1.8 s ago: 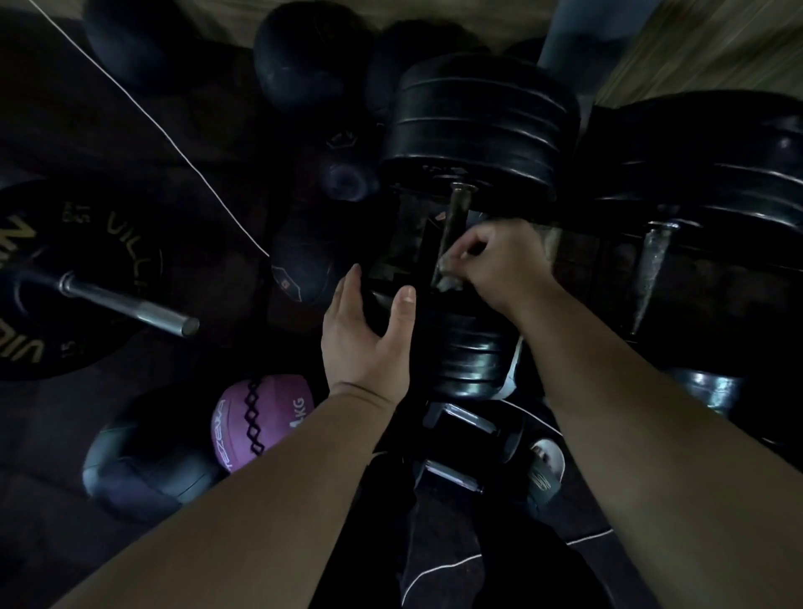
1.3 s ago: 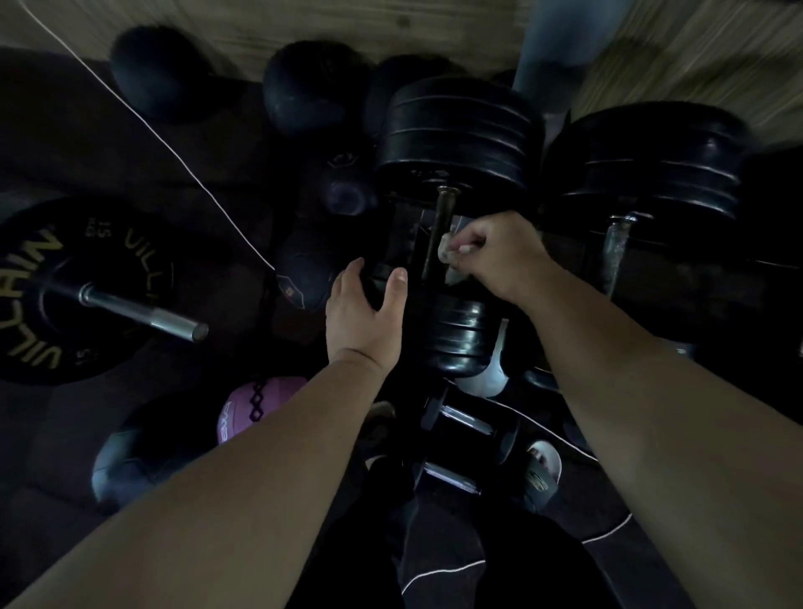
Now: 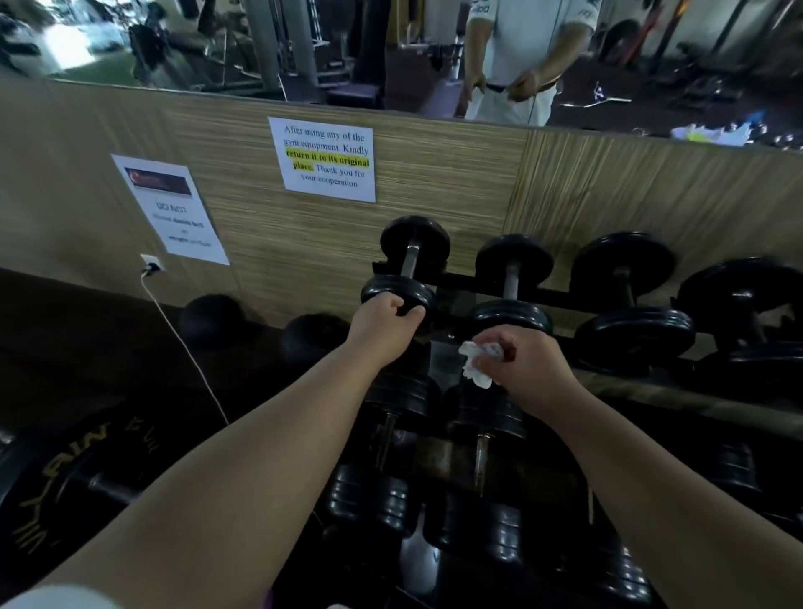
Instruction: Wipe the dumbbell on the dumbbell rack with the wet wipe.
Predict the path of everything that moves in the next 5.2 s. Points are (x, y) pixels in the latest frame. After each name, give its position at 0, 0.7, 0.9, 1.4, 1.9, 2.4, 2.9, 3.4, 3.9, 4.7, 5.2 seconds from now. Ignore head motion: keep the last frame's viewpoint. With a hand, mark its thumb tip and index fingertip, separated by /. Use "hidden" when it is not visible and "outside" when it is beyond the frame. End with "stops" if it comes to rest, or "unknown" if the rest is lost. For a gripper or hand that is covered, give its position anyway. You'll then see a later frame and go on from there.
crumpled white wet wipe: (478, 362) (432, 269) (432, 258) (412, 248) (409, 279) (407, 283) (408, 266) (400, 265) (403, 273) (410, 262) (414, 269)
left hand: (421, 304)/(401, 297) (413, 266)/(377, 271) (413, 271)/(375, 270) (412, 281)/(372, 274) (411, 284)/(372, 279) stops
right hand: (475, 358)/(474, 347) (433, 267)/(439, 257) (433, 256)/(442, 244) (420, 242)/(419, 242) (409, 272)/(410, 271) (406, 281)/(411, 278) (405, 269)/(406, 267) (404, 268)/(401, 270) (397, 265)/(396, 270) (405, 268)/(409, 265) (412, 271)/(417, 266)

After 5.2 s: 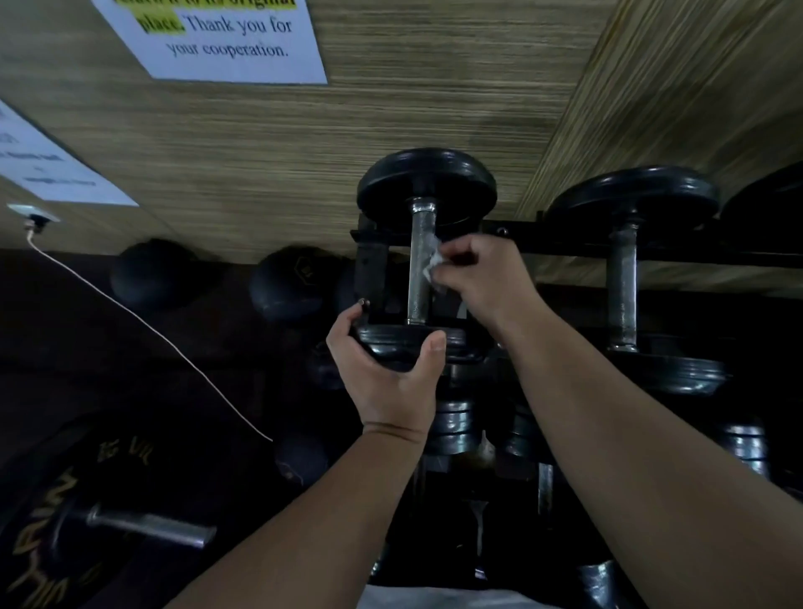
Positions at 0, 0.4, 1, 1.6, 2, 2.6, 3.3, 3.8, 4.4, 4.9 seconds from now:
crumpled white wet wipe: (434, 262) (437, 255) (436, 283) (651, 292) outside (673, 284) (639, 275) (639, 286) (625, 278) (608, 308)
left hand: (436, 322)/(364, 307) (432, 329)/(365, 309) (442, 331)/(369, 304) (478, 354)/(416, 326) (742, 329)/(565, 325) (722, 349)/(577, 333) (695, 350)/(569, 332) (697, 351)/(565, 331) (708, 357)/(560, 332) (711, 358)/(558, 335)
right hand: (431, 270)/(438, 254) (433, 260)/(441, 242) (429, 288)/(436, 269) (649, 289)/(664, 258) outside (678, 281)/(686, 259) (641, 270)/(644, 258) (645, 274)/(651, 266) (627, 278)/(609, 263) (633, 312)/(607, 319)

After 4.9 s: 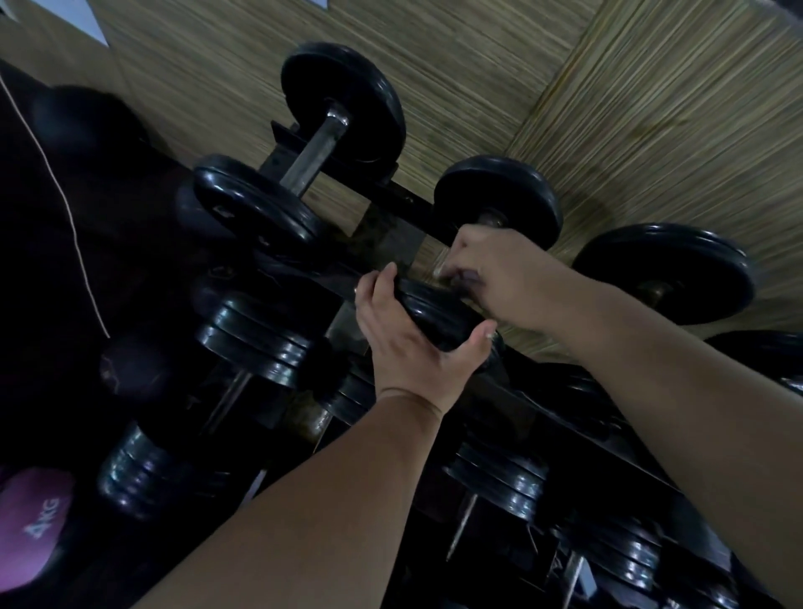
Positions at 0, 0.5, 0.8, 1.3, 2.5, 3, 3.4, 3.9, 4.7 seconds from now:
crumpled white wet wipe: (443, 266) (469, 257) (487, 241) (490, 252) (560, 343) (595, 558) outside hidden outside
left hand: (490, 317)/(392, 268) (489, 316)/(399, 262) (485, 320)/(393, 268) (487, 317)/(401, 260) (469, 350)/(395, 264) (403, 500)/(382, 470) outside outside outside
right hand: (460, 277)/(440, 278) (475, 256)/(470, 243) (496, 235)/(494, 223) (482, 257)/(490, 249) (559, 341)/(566, 332) (594, 551)/(618, 526) outside unknown

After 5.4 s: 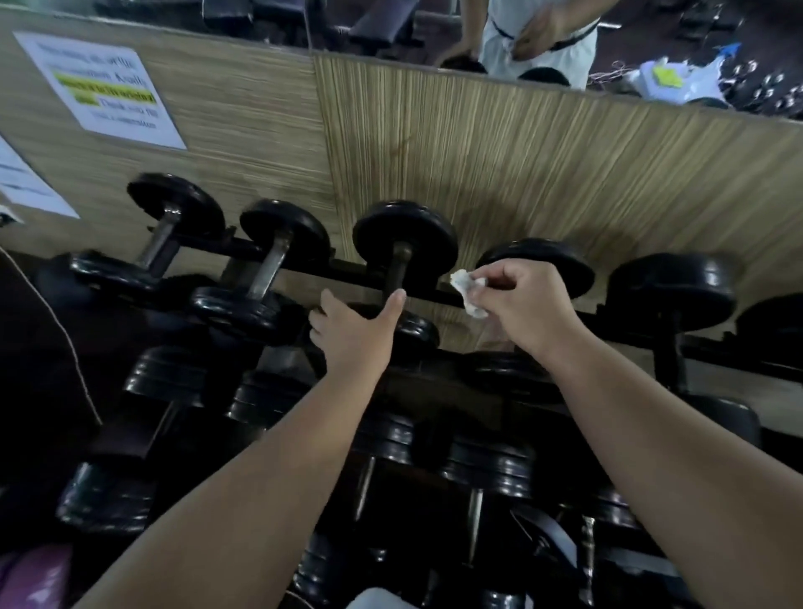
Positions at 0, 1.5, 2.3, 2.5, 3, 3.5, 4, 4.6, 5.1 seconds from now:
crumpled white wet wipe: (470, 291) (382, 297) (376, 312) (379, 288) (388, 282) (401, 300) (405, 285) (403, 274) (402, 284)
left hand: (400, 289)/(323, 290) (392, 300)/(327, 302) (390, 305)/(328, 304) (389, 304)/(328, 302) (391, 304)/(329, 299) (388, 309)/(329, 300) stops
right hand: (465, 284)/(467, 282) (391, 297)/(387, 297) (397, 313)/(376, 315) (384, 288)/(381, 291) (399, 276)/(388, 280) (400, 302)/(404, 296) (407, 289)/(411, 281) (402, 277)/(404, 264) (397, 288)/(403, 282)

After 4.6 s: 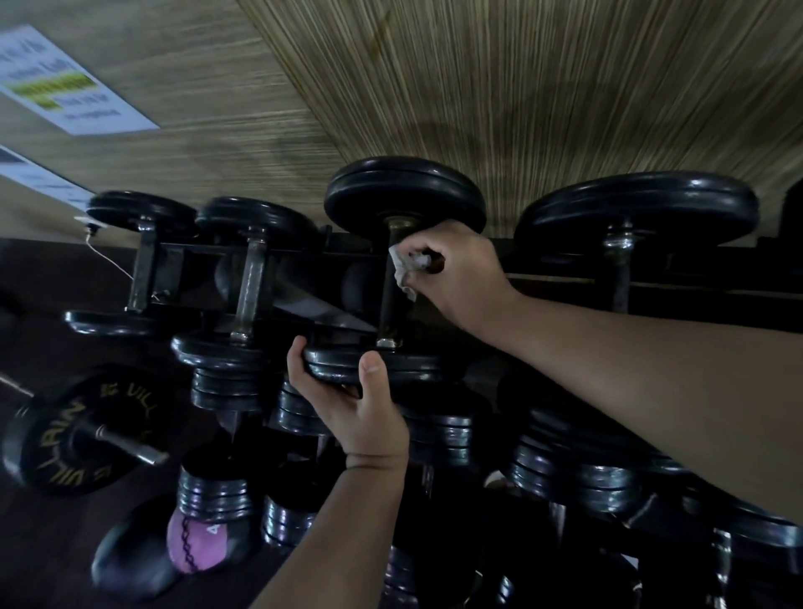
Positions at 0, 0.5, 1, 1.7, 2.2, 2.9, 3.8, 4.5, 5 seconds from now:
crumpled white wet wipe: (404, 267) (406, 282) (402, 318) (416, 297) (414, 279) (405, 279) (391, 313) outside outside
left hand: (368, 354)/(310, 336) (369, 354)/(313, 336) (367, 357)/(311, 339) (370, 350)/(311, 336) (372, 351)/(311, 335) (371, 351)/(311, 335) (372, 354)/(295, 335) (596, 473)/(464, 383) (757, 468)/(571, 378)
right hand: (404, 273)/(404, 251) (401, 290)/(406, 280) (403, 318)/(406, 312) (414, 301)/(415, 294) (410, 285)/(417, 274) (406, 282)/(410, 279) (396, 310)/(388, 307) outside outside

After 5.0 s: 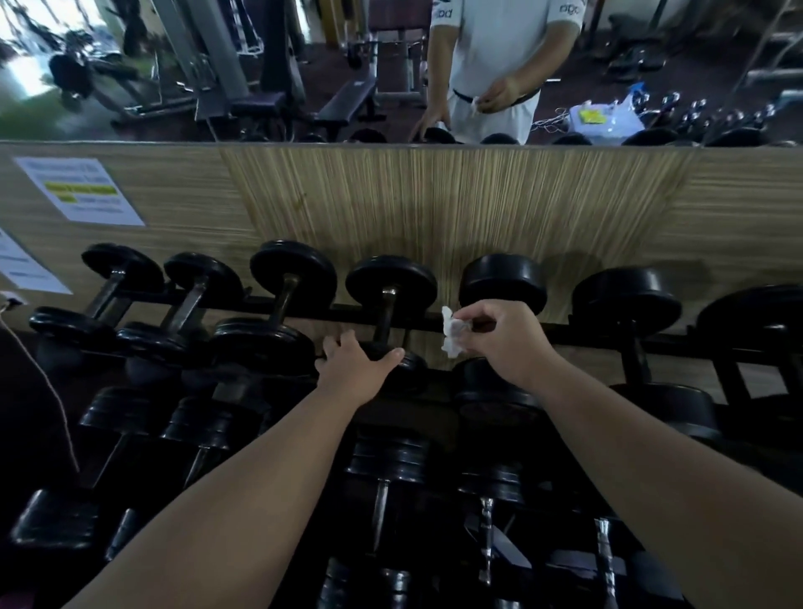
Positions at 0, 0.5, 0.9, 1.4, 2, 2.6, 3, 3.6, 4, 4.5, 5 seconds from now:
crumpled white wet wipe: (452, 331) (407, 319) (383, 302) (381, 306) (386, 315) (387, 346) (392, 319) (389, 314) (387, 342) (388, 342) (384, 324)
right hand: (453, 332)/(456, 320) (403, 315)/(409, 308) (386, 298)/(384, 293) (385, 310)/(381, 308) (385, 310)/(381, 309) (384, 344)/(390, 341) (389, 315)/(395, 313) (388, 312)/(393, 304) (385, 340)/(391, 336) (389, 341)/(391, 336) (383, 319)/(380, 319)

